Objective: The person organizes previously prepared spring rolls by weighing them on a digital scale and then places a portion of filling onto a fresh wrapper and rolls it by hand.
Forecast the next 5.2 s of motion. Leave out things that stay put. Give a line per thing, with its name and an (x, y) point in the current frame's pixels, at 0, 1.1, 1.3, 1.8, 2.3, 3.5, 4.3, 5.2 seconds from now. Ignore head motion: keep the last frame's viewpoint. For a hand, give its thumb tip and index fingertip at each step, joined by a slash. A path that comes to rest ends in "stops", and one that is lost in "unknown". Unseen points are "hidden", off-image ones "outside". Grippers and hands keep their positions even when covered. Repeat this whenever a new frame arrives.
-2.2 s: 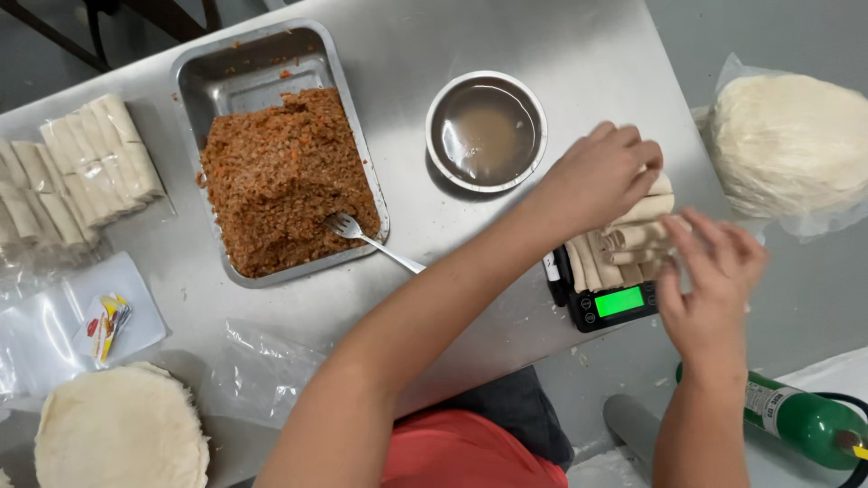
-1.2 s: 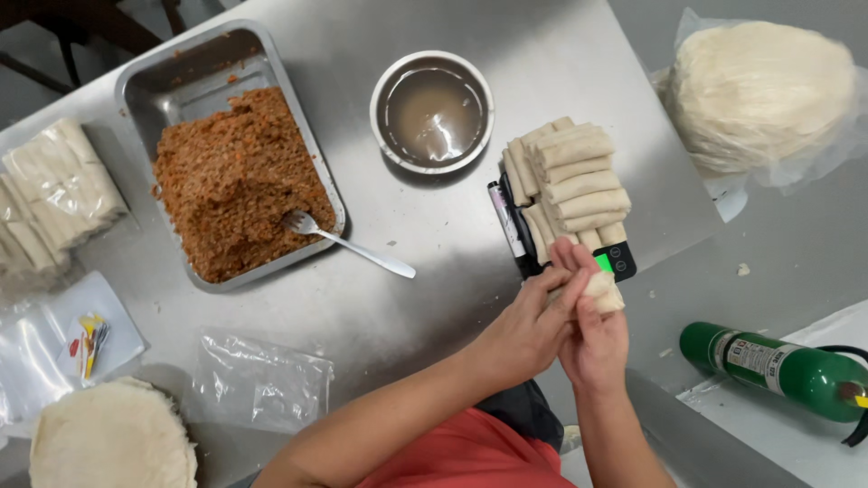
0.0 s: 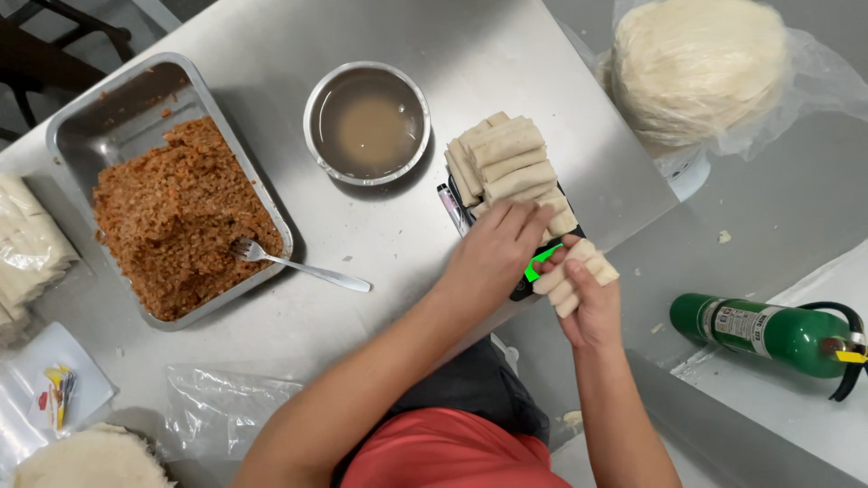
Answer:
bunch of spring rolls: (575, 277) (576, 278) (583, 270) (583, 254) (562, 278) outside (344, 425) (329, 402)
clear plastic bag: (231, 409) (231, 409) (231, 409) (231, 409) (231, 409) (231, 409) (231, 409) (242, 425)
left hand: (539, 225)/(548, 211) (526, 200)/(526, 177) (531, 193)/(536, 184) (551, 253)/(557, 228) (478, 180)/(500, 160) outside/(116, 478) (279, 461)/(275, 469) (302, 425)/(293, 411)
right hand: (568, 262)/(566, 236) (571, 262)/(560, 246) (583, 256)/(576, 231) (569, 243)/(573, 216) (566, 264)/(547, 239) (220, 487)/(197, 448) (360, 449)/(332, 387) (345, 413)/(348, 358)

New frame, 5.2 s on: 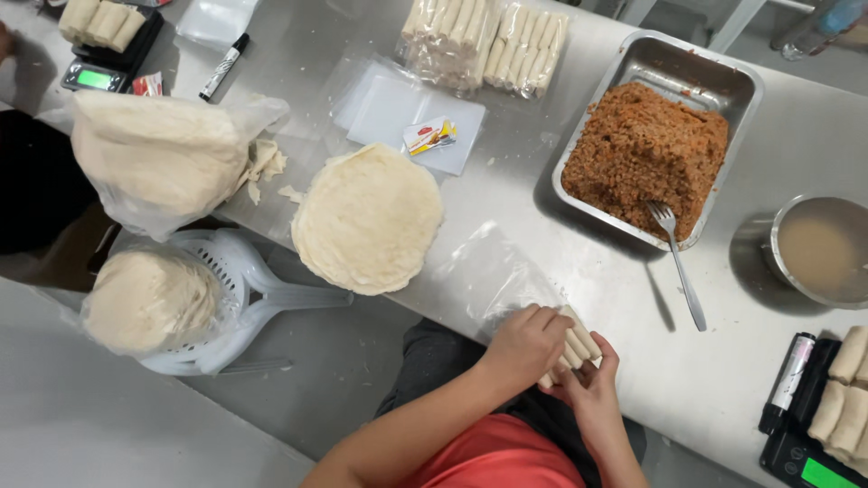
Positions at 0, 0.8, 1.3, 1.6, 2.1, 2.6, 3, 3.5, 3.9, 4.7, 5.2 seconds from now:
bunch of spring rolls: (570, 346) (589, 348) (584, 336) (575, 328) (553, 303) (552, 289) stops
clear plastic bag: (499, 285) (576, 314) (586, 322) (577, 316) (566, 316) (568, 302) (581, 321) stops
left hand: (556, 337)/(569, 324) (618, 410)/(636, 403) (602, 425)/(618, 419) (623, 413)/(632, 402) (583, 390)/(618, 375) (605, 366)/(600, 348) (664, 333)/(697, 322) outside outside outside outside
right hand: (562, 364)/(592, 336) (609, 386)/(635, 356) (594, 381)/(628, 349) (605, 376)/(617, 369) (581, 343)/(599, 311) (562, 359)/(558, 320) outside outside outside outside outside

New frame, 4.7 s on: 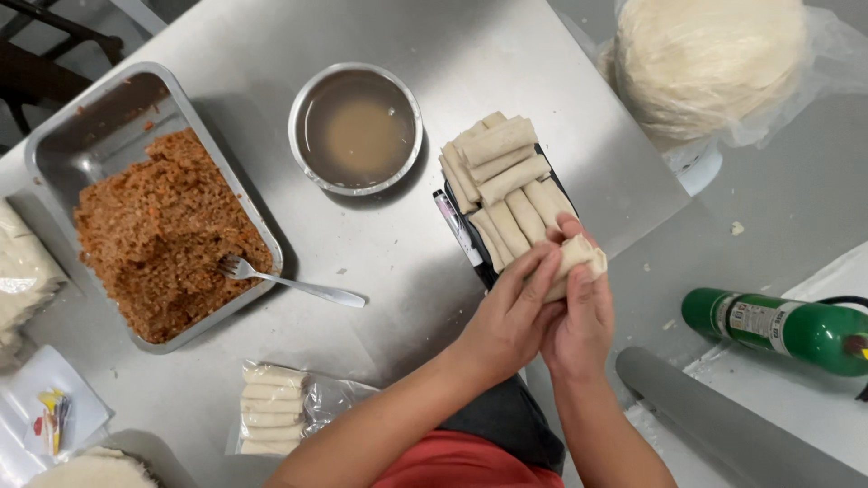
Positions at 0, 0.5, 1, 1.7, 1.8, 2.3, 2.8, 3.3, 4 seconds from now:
bunch of spring rolls: (572, 266) (589, 270) (571, 273) (575, 269) (573, 270) (579, 261) (565, 256) (579, 258) outside
left hand: (567, 293)/(564, 250) (499, 143)/(494, 102) (524, 215)/(527, 194) (558, 271)/(552, 240) (526, 212)/(524, 182) (512, 212)/(505, 170) (526, 269)/(529, 225) (514, 156)/(504, 119) outside
right hand: (583, 267)/(570, 226) (579, 248)/(576, 229) (558, 262)/(553, 231) (557, 256)/(561, 226) (556, 260)/(557, 230) (572, 250)/(568, 217) (543, 256)/(556, 214) (581, 253)/(573, 223) (433, 475)/(424, 420)

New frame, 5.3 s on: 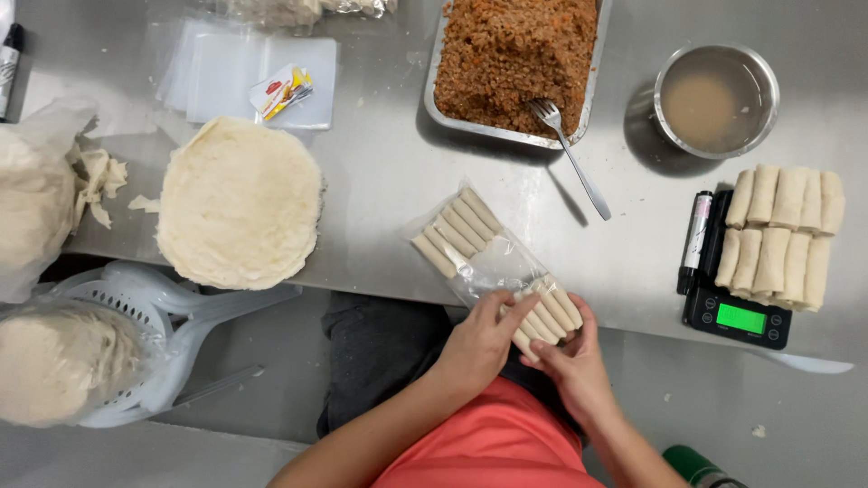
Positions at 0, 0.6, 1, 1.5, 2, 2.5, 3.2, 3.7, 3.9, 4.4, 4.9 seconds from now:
bunch of spring rolls: (456, 232) (468, 240) (469, 243) (437, 191) (440, 192) (450, 191) (432, 203) (430, 210) (430, 210) (405, 72) outside
bunch of spring rolls: (545, 319) (532, 297) (510, 279) (460, 242) (456, 245) (462, 245) (404, 258) (405, 264) (405, 264) (370, 150) outside
clear plastic bag: (486, 263) (501, 264) (493, 262) (450, 219) (451, 228) (458, 225) (415, 244) (416, 246) (414, 247) (383, 115) outside
left hand: (513, 329)/(533, 298) (466, 254)/(460, 208) (463, 255)/(461, 212) (507, 280)/(521, 256) (482, 289)/(481, 251) (445, 290)/(447, 253) (353, 276)/(348, 268) (309, 190)/(317, 215) (373, 300)/(367, 318) (364, 188)/(382, 204) outside/(366, 30)
right hand: (536, 344)/(567, 296) (542, 319)/(561, 284) (517, 301)/(538, 265) (520, 269)/(520, 265) (504, 289)/(521, 266) (469, 291)/(462, 239) (404, 277)/(401, 224) (552, 287)/(545, 279) (542, 286)/(535, 281) (536, 289)/(528, 283) (524, 297)/(519, 287)

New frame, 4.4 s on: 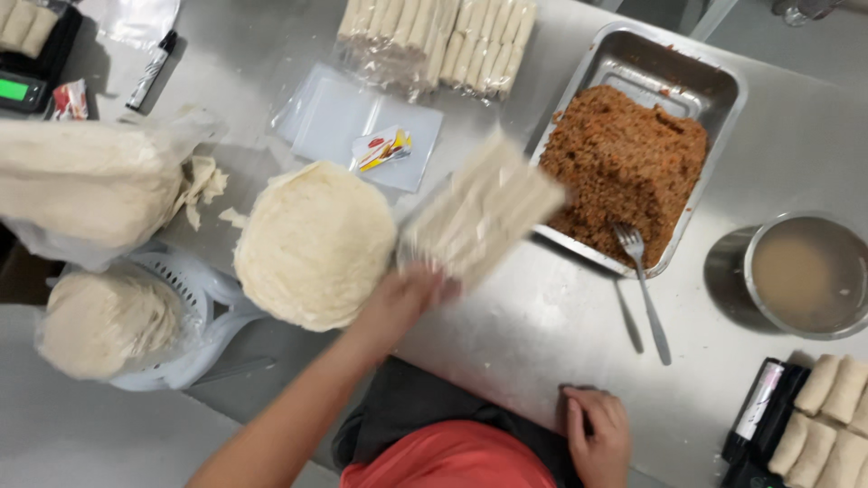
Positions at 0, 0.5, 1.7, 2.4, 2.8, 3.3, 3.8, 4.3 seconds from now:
bunch of spring rolls: (509, 183) (499, 11) (528, 128) stops
bunch of spring rolls: (454, 241) (480, 62) (478, 80) stops
clear plastic bag: (477, 217) (485, 46) (481, 90) stops
thin round wrapper: hidden (305, 243) (515, 328) (511, 326) (511, 331) (515, 337) (510, 343) (513, 325)
left hand: (437, 270)/(448, 287) (463, 81)/(472, 109) (443, 354)/(436, 365) (562, 402)/(545, 382) (547, 392)/(539, 388) (546, 390)/(542, 394) (511, 357)/(525, 357) (525, 360)/(542, 341)
right hand: (573, 402)/(566, 393) (558, 405)/(555, 392) (594, 397)/(560, 371) (565, 385)/(572, 365) (561, 402)/(578, 371) (554, 404)/(574, 376) (568, 411)/(557, 379) (551, 363)/(564, 341)

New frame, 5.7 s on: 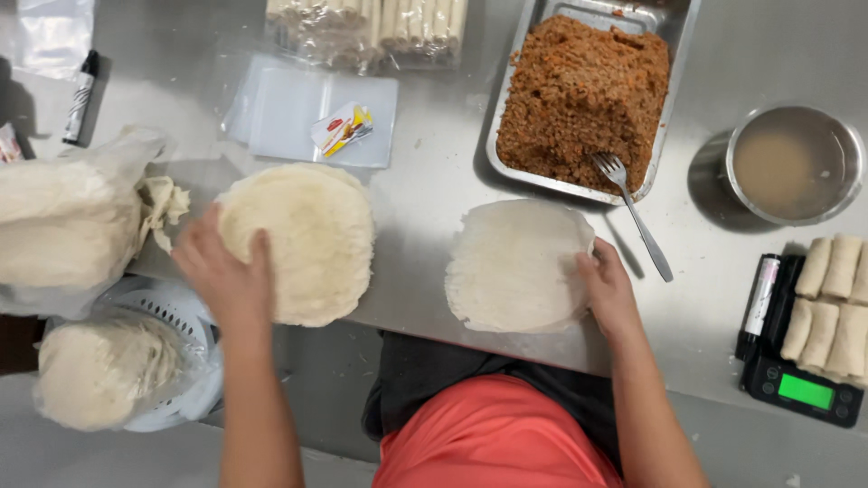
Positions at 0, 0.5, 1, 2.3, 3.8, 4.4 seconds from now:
thin round wrapper: (519, 266) (519, 267) (521, 273) (517, 269) (514, 273) (353, 260)
thin round wrapper: hidden hidden hidden hidden (530, 334) (616, 333)
left hand: (262, 229)/(214, 204) (546, 322)/(546, 324) (557, 332)/(557, 324) (554, 292)/(553, 288) (547, 273)/(542, 260) (286, 221)/(290, 251)
right hand: (583, 255)/(585, 240) (571, 330)/(576, 302) (560, 333)/(568, 322) (572, 297)/(570, 273) (562, 267)/(560, 257) (686, 326)/(669, 327)

